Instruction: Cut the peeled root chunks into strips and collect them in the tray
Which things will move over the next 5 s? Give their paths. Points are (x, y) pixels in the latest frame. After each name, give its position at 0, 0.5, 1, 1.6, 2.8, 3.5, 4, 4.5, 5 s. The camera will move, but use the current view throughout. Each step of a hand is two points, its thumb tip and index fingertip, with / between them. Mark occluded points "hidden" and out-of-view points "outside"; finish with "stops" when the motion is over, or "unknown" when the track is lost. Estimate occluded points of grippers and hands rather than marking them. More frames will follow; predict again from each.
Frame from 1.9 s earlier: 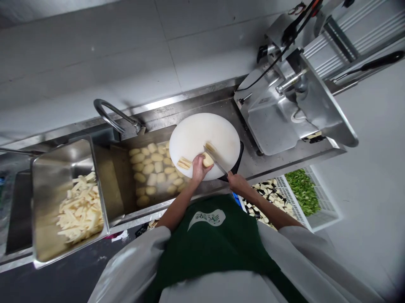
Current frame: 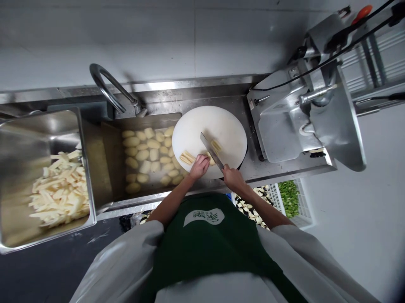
steel cleaver: (213, 151) (211, 156) (208, 154) (215, 150) (184, 154) (244, 154) (242, 156) (232, 133) (232, 132)
bunch of pale root slices: (188, 157) (188, 157) (188, 157) (189, 162) (186, 165) hidden hidden hidden hidden
left hand: (209, 162)/(212, 161) (209, 162)/(212, 160) (206, 162)/(209, 161) (198, 168)/(196, 164) (188, 169)/(191, 167) (213, 145)/(218, 144) (222, 136)/(224, 134) (187, 141)/(187, 142) (186, 154)/(182, 148)
right hand: (223, 171)/(224, 171) (222, 174)/(223, 175) (220, 171)/(221, 171) (224, 170)/(226, 170) (197, 171)/(198, 170) (248, 170)/(248, 171) (249, 172)/(248, 173) (237, 149)/(236, 150) (235, 149)/(235, 149)

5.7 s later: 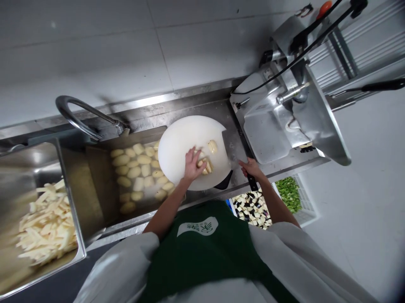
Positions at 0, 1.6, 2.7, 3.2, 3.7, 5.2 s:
steel cleaver: (235, 151) (22, 228) (201, 172) (201, 170) (203, 170) (203, 167)
peeled root chunk: (205, 166) (5, 251) hidden hidden hidden hidden
peeled root chunk with holes: hidden hidden hidden (143, 186) (130, 187) (194, 168)
left hand: (207, 164)/(202, 151) outside unknown
right hand: (237, 160)/(242, 163) (47, 237)/(47, 236) (203, 188)/(208, 189) (204, 186)/(207, 186) (208, 183)/(209, 183) (213, 183)/(213, 181)

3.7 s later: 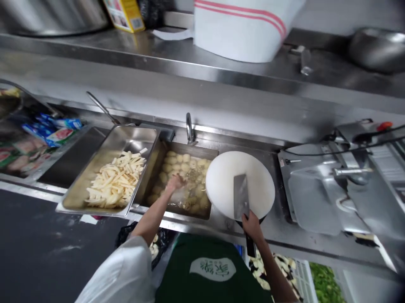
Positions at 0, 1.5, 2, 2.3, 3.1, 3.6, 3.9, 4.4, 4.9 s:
steel cleaver: (242, 199) (243, 196) (249, 202) (248, 201) (244, 197) (235, 185) (239, 188) (234, 192) (260, 202)
peeled root chunk with holes: (180, 181) (238, 191) (237, 192) (238, 191) (239, 190) (241, 188) (241, 189) (241, 188) (244, 191)
left hand: (183, 173)/(184, 179) (237, 193)/(237, 188) (238, 191)/(239, 193) (239, 191)/(241, 192) (237, 192)/(239, 193) (236, 193)/(238, 193) (233, 194)/(236, 193) (233, 194)/(236, 193) (243, 201)/(242, 186)
right hand: (243, 213)/(242, 215) (248, 216)/(247, 215) (260, 234)/(258, 231) (261, 232)/(259, 230) (255, 227)/(254, 227) (240, 208)/(239, 206) (247, 214)/(246, 212) (244, 221)/(241, 217) (263, 229)/(263, 232)

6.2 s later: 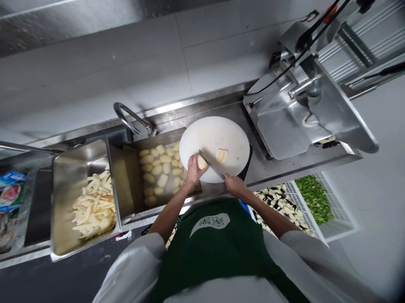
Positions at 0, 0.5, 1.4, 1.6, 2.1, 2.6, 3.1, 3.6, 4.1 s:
steel cleaver: (213, 165) (212, 164) (210, 165) (209, 165) (205, 158) (199, 158) (200, 162) stops
left hand: (207, 166)/(200, 152) (203, 165)/(202, 161) (202, 163)/(204, 163) (203, 163)/(205, 164) (200, 165)/(203, 164) (199, 165)/(201, 164) (198, 165)/(201, 164) stops
right hand: (225, 180)/(226, 180) (226, 184)/(223, 179) (224, 184)/(224, 182) (224, 184)/(223, 181) (218, 177)/(219, 175) (214, 175)/(211, 172) (216, 182)/(215, 178) (211, 176)/(209, 173) (212, 179)/(212, 177)

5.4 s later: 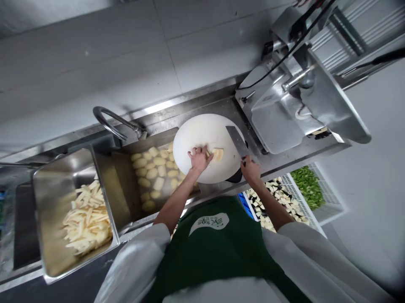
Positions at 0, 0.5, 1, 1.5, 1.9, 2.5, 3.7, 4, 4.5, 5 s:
small pale root piece: hidden (167, 147) (142, 134) (150, 151) (146, 146) (146, 150) (148, 149) (150, 151) (149, 151) (147, 152)
left hand: (213, 155)/(208, 148) (162, 137)/(164, 139) (148, 132)/(146, 131) (148, 144)/(144, 142) (147, 146)/(140, 139) (147, 145)/(145, 145) (152, 147)/(148, 143) (152, 147)/(151, 147) (150, 145)/(151, 145) (146, 144)/(146, 147)
right hand: (242, 162)/(246, 159) (235, 165)/(238, 159) stops

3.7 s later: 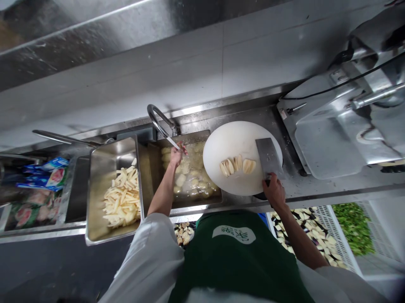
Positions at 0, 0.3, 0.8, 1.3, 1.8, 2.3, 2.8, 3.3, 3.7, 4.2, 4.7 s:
small pale root piece: (182, 148) (183, 150) (183, 150) (180, 151) (182, 153) (183, 154) (183, 153) (185, 151) (183, 153) (183, 152) (179, 157)

